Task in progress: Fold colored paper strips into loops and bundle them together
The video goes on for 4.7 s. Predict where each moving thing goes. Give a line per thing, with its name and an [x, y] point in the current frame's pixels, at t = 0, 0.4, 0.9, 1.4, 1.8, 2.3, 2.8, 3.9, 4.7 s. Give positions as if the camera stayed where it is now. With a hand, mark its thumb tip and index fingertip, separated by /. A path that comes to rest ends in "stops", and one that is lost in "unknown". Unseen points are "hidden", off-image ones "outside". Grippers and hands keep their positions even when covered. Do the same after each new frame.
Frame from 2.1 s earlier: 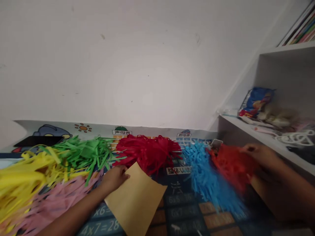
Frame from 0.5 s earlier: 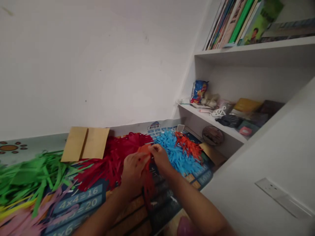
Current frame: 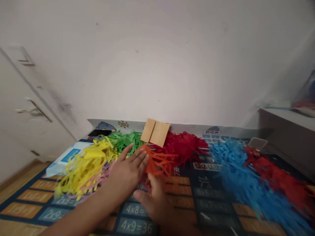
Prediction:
orange fringed paper sheet: [153, 163] [184, 191] [188, 199] [187, 194] [187, 194] [190, 193] [189, 190] [188, 189] [186, 188]
left hand: [142, 167]/[150, 159] [183, 205]/[188, 195] [180, 208]/[187, 204] [176, 185]/[174, 188] [175, 186]/[174, 187] [185, 204]/[182, 197] [185, 196]/[182, 193] [177, 181]/[174, 185] unknown
right hand: [137, 189]/[137, 179] [212, 179]/[191, 168] [203, 211]/[195, 205] [198, 190]/[201, 197] [199, 190]/[203, 196] [203, 206]/[196, 198] [203, 201]/[198, 194] [200, 191]/[206, 195] [194, 192]/[192, 193]

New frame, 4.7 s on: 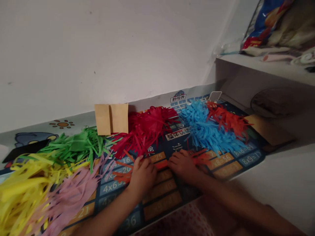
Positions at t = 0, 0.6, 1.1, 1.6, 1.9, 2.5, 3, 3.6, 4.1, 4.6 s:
orange fringed paper sheet: [162, 165] [163, 168] [164, 166] [162, 169] [162, 168] [165, 163] [163, 209] [153, 200] [142, 196] [154, 211]
right hand: [169, 165]/[168, 166] [174, 161]/[176, 163] [171, 168]/[170, 169] [169, 167]/[169, 168] [169, 163]/[172, 163] [167, 168]/[167, 168] [162, 191]/[166, 193] [164, 157]/[166, 163] [172, 124]/[174, 128] [159, 190]/[159, 186]

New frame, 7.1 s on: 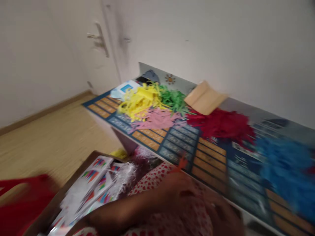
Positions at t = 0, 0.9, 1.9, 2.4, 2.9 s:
orange fringed paper sheet: [184, 184] [178, 186] [182, 210] [186, 203] hidden
left hand: [202, 204]/[201, 202] [189, 195]/[188, 198] [210, 215]/[200, 211] [202, 203]/[193, 199] unknown

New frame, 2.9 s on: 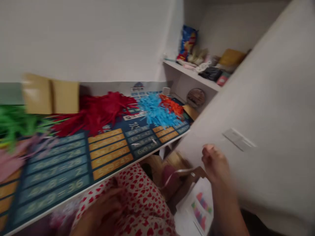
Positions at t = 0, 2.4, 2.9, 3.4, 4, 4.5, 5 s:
blue fringed paper sheet: hidden hidden [155, 108] [151, 71] [66, 111] [85, 141] [116, 147]
thin white string: [181, 172] hidden [166, 130] stops
right hand: [203, 145]/[202, 149] [156, 105]/[158, 106] [156, 100]/[159, 103] [141, 54]/[146, 64] [88, 105]/[88, 109] unknown

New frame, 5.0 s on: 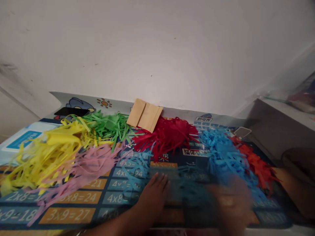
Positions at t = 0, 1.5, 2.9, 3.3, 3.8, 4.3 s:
blue fringed paper sheet: [170, 184] [166, 173] [164, 169] stops
left hand: [167, 194]/[171, 182] [158, 180]/[157, 178] [154, 165]/[156, 166] [160, 169]/[159, 171] [154, 164]/[152, 167] [153, 169]/[160, 169]
right hand: [206, 183]/[216, 172] [176, 183]/[170, 181] [173, 168]/[176, 166] [168, 169]/[168, 166] [174, 167]/[176, 168] [173, 167]/[173, 169]

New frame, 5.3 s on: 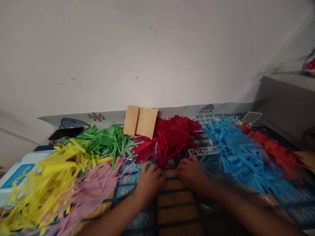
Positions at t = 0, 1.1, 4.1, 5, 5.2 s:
blue fringed paper sheet: [170, 175] [123, 229] [161, 197] [175, 218] [169, 227]
left hand: [162, 176]/[165, 176] outside [162, 189]/[162, 192] [176, 204]/[179, 205] [173, 204]/[176, 205]
right hand: [177, 174]/[177, 174] outside [195, 141]/[197, 140] [182, 205]/[179, 197] [181, 207]/[181, 197]

